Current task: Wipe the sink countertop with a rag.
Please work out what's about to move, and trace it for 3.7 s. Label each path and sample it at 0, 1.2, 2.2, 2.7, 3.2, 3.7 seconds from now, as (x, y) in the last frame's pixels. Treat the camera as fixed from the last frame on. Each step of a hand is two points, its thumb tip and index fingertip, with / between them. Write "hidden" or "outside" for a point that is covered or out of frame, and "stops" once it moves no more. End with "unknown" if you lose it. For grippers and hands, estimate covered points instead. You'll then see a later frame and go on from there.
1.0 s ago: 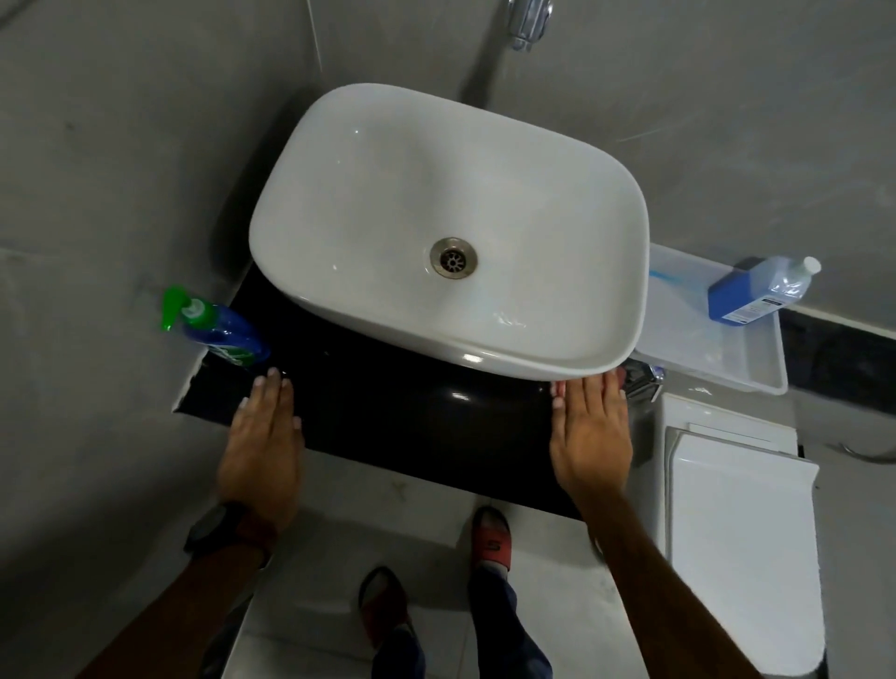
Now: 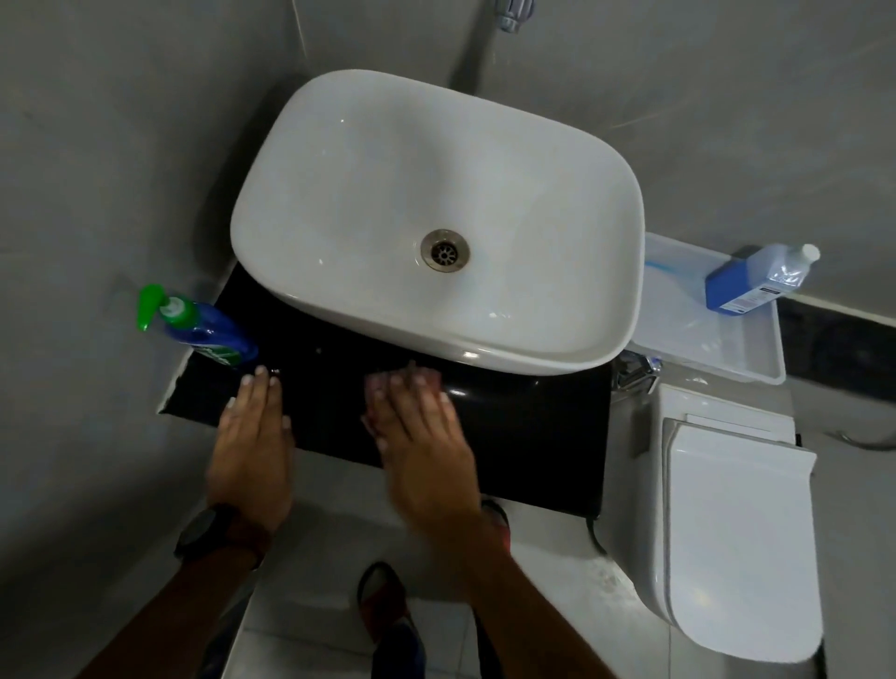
small pinkish-red rag: (402, 393) (308, 344) (521, 395) (307, 348) (414, 394) (602, 382)
left hand: (280, 424)/(267, 386) (281, 432)/(275, 384) (275, 420)/(264, 386) (283, 428)/(273, 384) (299, 418)/(277, 391) (601, 424)/(572, 389)
right hand: (389, 440)/(386, 384) (291, 379)/(295, 328) (497, 426)/(511, 387) (291, 377)/(296, 330) (429, 446)/(403, 403) (598, 430)/(581, 394)

